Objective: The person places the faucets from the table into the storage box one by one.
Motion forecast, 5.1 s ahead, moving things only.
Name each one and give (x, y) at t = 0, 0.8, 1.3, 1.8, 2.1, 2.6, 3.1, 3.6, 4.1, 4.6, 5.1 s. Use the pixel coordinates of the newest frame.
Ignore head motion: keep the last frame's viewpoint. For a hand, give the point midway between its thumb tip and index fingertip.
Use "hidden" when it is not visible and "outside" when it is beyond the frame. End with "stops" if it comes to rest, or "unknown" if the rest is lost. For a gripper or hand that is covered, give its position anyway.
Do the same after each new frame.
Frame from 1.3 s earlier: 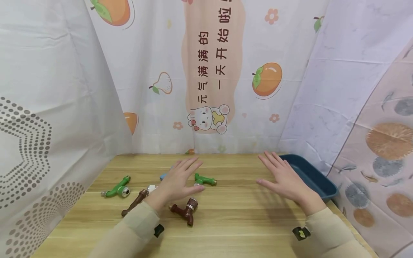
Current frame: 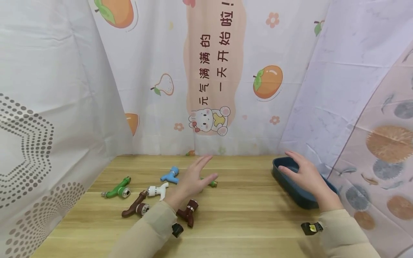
left hand: (214, 165) (219, 163) (222, 164) (224, 163) (225, 164) (228, 169) (229, 171) (234, 172) stops
right hand: (283, 161) (297, 159) (305, 160) (310, 162) (312, 165) (301, 170) (294, 173) (290, 174) (287, 177) (285, 180) (286, 183)

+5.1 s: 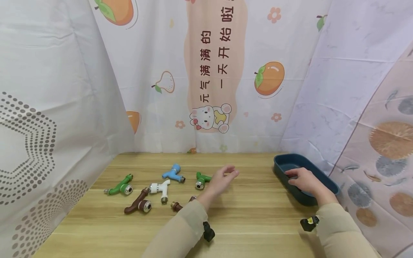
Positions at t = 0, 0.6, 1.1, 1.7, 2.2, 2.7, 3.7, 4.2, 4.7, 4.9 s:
left hand: (236, 169) (233, 168) (229, 167) (224, 168) (221, 171) (216, 172) (209, 173) (204, 175) (200, 176) (199, 176)
right hand: (287, 180) (283, 180) (278, 181) (270, 181) (263, 182) (257, 182) (248, 184) (243, 185) (238, 184) (236, 185)

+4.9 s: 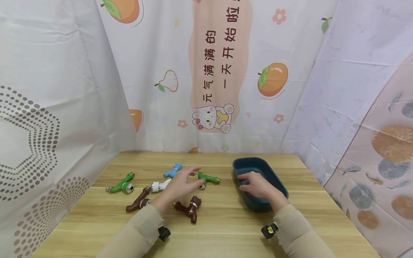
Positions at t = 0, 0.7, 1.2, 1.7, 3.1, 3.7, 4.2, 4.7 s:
dark blue storage box: (259, 183) (259, 183) (259, 183) (259, 183) (259, 183) (257, 185) (252, 186) (247, 188)
left hand: (201, 175) (206, 174) (217, 172) (226, 171) (232, 174) (228, 173) (222, 173) (214, 173)
right hand: (238, 185) (239, 180) (251, 169) (265, 165) (275, 177) (273, 180) (270, 183) (265, 185)

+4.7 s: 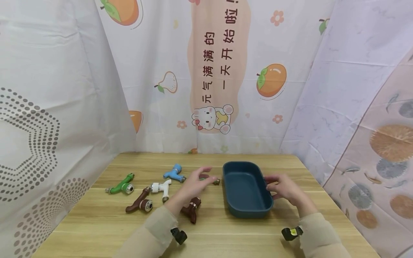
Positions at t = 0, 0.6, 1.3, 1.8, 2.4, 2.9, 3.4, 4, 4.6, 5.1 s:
left hand: (213, 173) (207, 172) (206, 161) (208, 161) (209, 167) (209, 178) (206, 183) stops

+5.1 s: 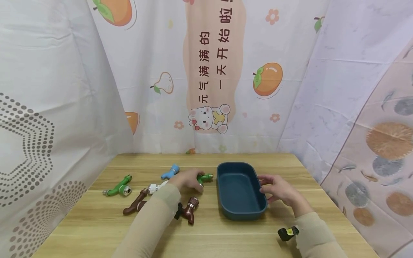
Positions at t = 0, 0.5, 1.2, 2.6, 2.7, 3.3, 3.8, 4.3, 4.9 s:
green faucet: (203, 178) (195, 169) (188, 158) (198, 153) (200, 153) (214, 155) (223, 159) (229, 166) (235, 171)
left hand: (202, 184) (195, 173) (189, 162) (201, 158) (202, 158) (216, 160) (225, 164) (231, 170) (236, 177)

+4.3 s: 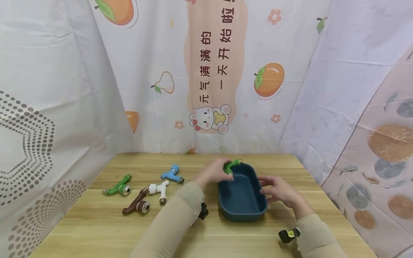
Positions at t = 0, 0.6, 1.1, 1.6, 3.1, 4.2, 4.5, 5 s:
green faucet: (230, 166) (236, 172) (236, 184) stops
left hand: (232, 171) (237, 178) (238, 179) (235, 174) (210, 160) (175, 154) (166, 154) (151, 156)

